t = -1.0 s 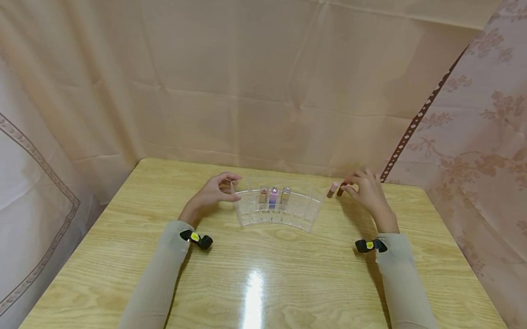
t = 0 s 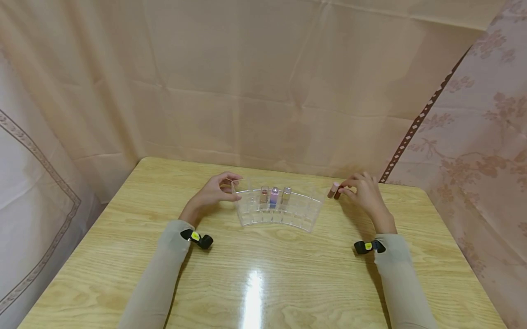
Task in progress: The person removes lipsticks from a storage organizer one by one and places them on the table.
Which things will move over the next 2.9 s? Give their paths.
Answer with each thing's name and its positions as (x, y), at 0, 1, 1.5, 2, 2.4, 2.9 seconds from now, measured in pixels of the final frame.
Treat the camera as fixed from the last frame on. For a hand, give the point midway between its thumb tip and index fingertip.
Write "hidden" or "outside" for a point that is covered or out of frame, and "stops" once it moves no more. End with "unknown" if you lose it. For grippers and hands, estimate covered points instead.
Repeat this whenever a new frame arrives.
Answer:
right hand: (341, 188) (342, 189) (342, 188) (342, 185) (332, 181) (296, 189)

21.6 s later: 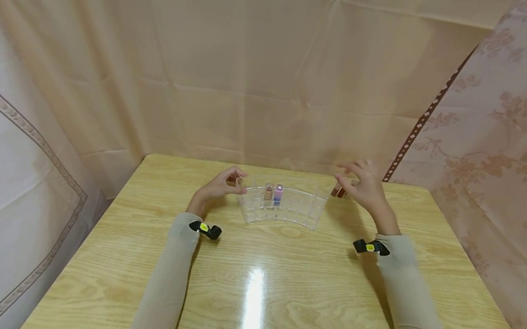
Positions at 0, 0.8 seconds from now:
right hand: (337, 172) (304, 179)

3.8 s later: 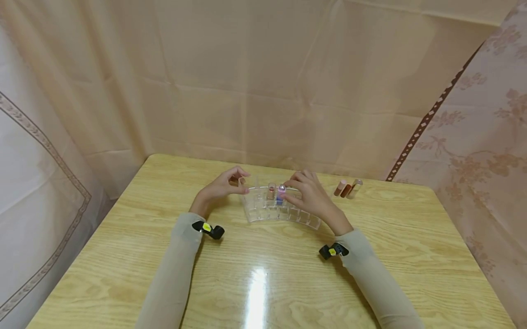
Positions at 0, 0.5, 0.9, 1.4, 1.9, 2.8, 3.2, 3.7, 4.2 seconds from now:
pink and blue lipstick: (281, 195) (281, 195) (281, 195) (280, 194) (282, 192) (284, 191) (287, 189) (292, 186) (296, 181)
right hand: (283, 192) (283, 192) (284, 192) (282, 191) (283, 190) (285, 189) (289, 187) (294, 184) (298, 180)

